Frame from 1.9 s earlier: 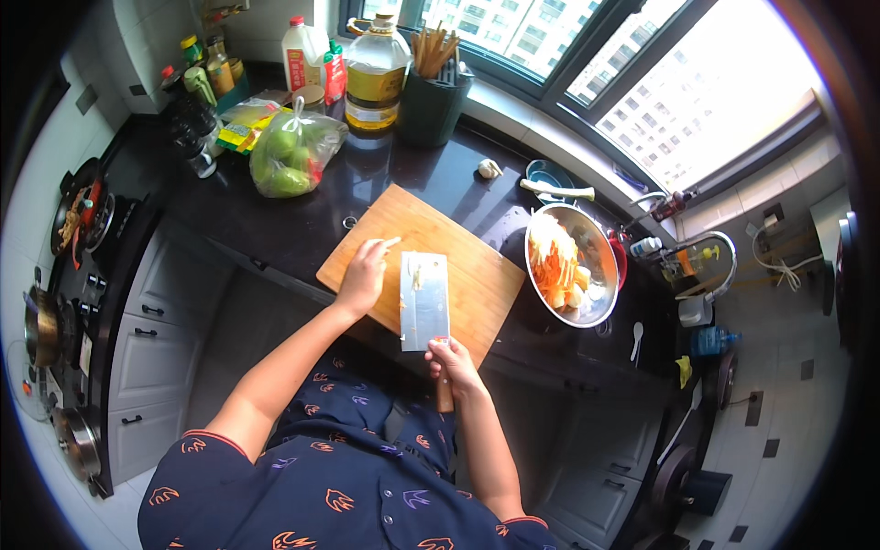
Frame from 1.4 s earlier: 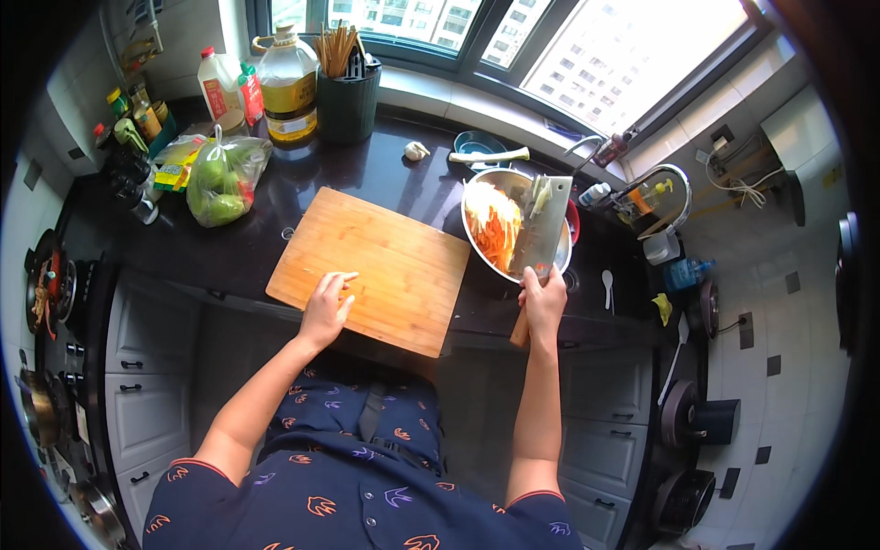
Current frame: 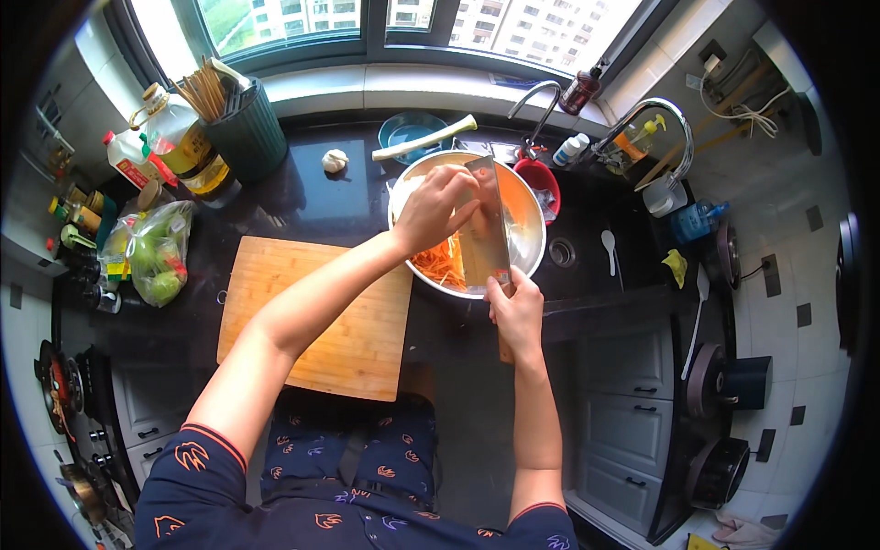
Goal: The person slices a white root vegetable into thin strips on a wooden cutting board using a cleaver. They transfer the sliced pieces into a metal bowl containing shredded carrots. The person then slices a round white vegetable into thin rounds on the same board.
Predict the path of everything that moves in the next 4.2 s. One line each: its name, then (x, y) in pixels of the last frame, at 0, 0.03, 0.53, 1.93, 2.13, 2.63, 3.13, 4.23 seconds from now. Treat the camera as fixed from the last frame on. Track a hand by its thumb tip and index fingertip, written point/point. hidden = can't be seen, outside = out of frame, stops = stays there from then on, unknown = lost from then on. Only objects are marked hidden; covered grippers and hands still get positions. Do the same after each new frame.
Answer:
steel cleaver with wooden handle: (485, 231) (486, 231) (490, 250) (522, 275) (529, 275) (543, 275) (544, 275) (352, 327)
round peeled white vegetable chunk: hidden hidden hidden (487, 225) (487, 225) (500, 227) (501, 226) (287, 319)
left hand: (471, 198)/(467, 188) (469, 196)/(465, 187) (470, 197)/(470, 190) (397, 215)/(390, 218) (394, 212)/(384, 199) (491, 232)/(496, 211) (490, 239)/(492, 217) (316, 322)/(288, 302)
right hand: (491, 278)/(490, 279) (491, 279)/(490, 280) (496, 300)/(496, 306) (518, 327)/(517, 331) (522, 327)/(520, 331) (527, 324)/(525, 330) (524, 324)/(523, 329) (377, 376)/(384, 371)

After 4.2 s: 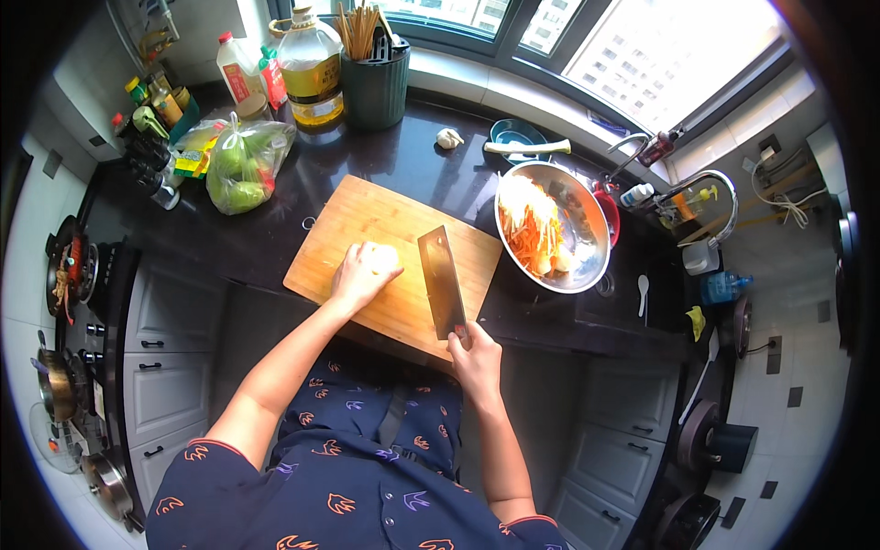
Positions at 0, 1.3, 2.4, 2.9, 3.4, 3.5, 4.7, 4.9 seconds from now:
steel cleaver with wooden handle: (441, 285) (425, 295) (419, 315) (419, 313) (418, 312) (418, 313) (403, 291) (399, 283)
round peeled white vegetable chunk: (384, 258) (397, 287) (408, 288) stops
left hand: (399, 273)/(374, 248) (409, 296)/(399, 278) (394, 313)/(397, 295) (392, 318)/(397, 296) (402, 323)/(401, 293) (401, 322)/(401, 294) (400, 309)/(401, 291) (406, 311)/(400, 293)
right hand: (453, 335)/(458, 332) (443, 342)/(446, 337) (456, 368)/(457, 349) (458, 368)/(458, 350) (459, 373)/(458, 349) (460, 375)/(458, 349) (443, 349)/(442, 326) (436, 339)/(436, 318)

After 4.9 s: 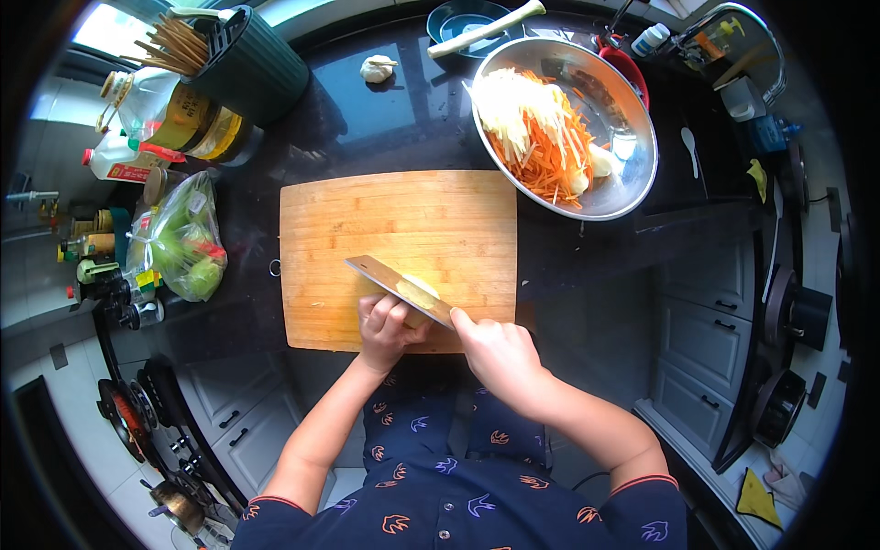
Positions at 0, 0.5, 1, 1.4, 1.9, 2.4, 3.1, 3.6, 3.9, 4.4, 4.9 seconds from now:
steel cleaver with wooden handle: (403, 291) (415, 311) (423, 322) (416, 298) (411, 315) (417, 324) (408, 295) (413, 324) (412, 321) (403, 295) (405, 315)
right hand: (474, 339)/(464, 313) (496, 365)/(479, 331) (507, 379)/(490, 345) (487, 348)/(477, 322) (497, 366)/(481, 336) (503, 378)/(486, 345) (481, 344)/(469, 315) (502, 378)/(483, 344) (495, 374)/(481, 343) (476, 341)/(466, 316) (487, 363)/(473, 336)

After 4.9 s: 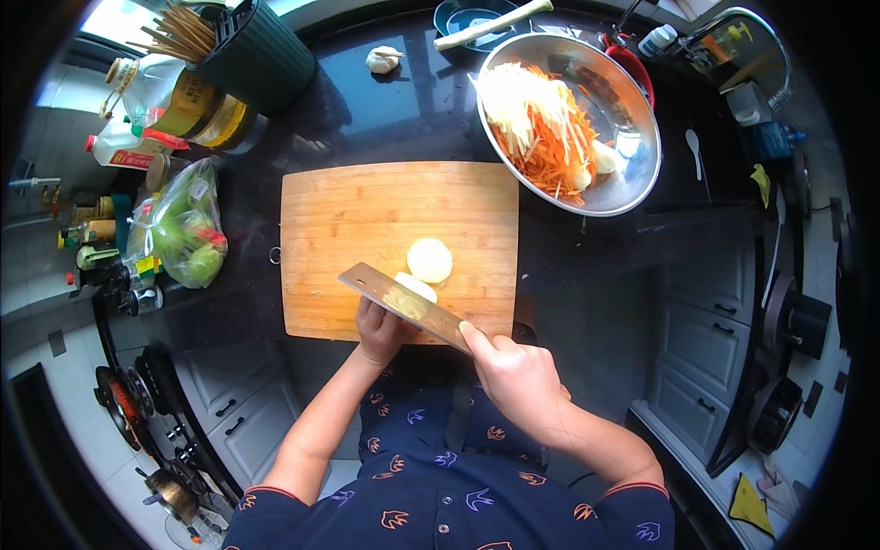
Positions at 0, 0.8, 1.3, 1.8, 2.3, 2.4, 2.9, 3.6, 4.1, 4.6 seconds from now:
steel cleaver with wooden handle: (404, 305) (410, 306) (405, 287) (409, 314) (411, 310) (411, 304) (409, 292) (411, 315) (406, 303) (409, 300)
left hand: (422, 303)/(407, 288) (418, 304)/(404, 290) (428, 307)/(413, 310) (418, 309)/(410, 299) (416, 304)/(409, 297) (418, 304)/(410, 300) (425, 307)/(418, 309) stops
right hand: (486, 356)/(473, 328) (490, 358)/(477, 328) (477, 333)/(468, 309) (499, 367)/(482, 333) (494, 363)/(481, 333) (489, 354)/(478, 327) (481, 338)/(470, 313) (500, 367)/(484, 336) (483, 348)/(473, 323) (486, 346)/(473, 319)

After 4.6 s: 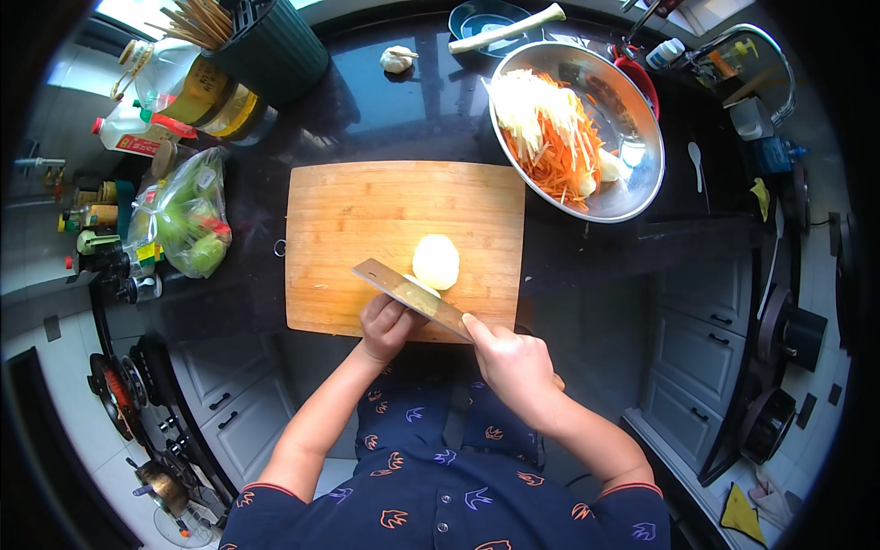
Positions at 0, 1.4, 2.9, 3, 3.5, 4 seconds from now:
steel cleaver with wooden handle: (413, 297) (415, 296) (399, 282) (402, 281) (425, 314) (424, 310)
right hand: (487, 345)/(475, 318) (489, 341)/(476, 317) (470, 321)/(464, 308) (472, 325)/(463, 305) (504, 362)/(491, 336) (503, 362)/(489, 334)

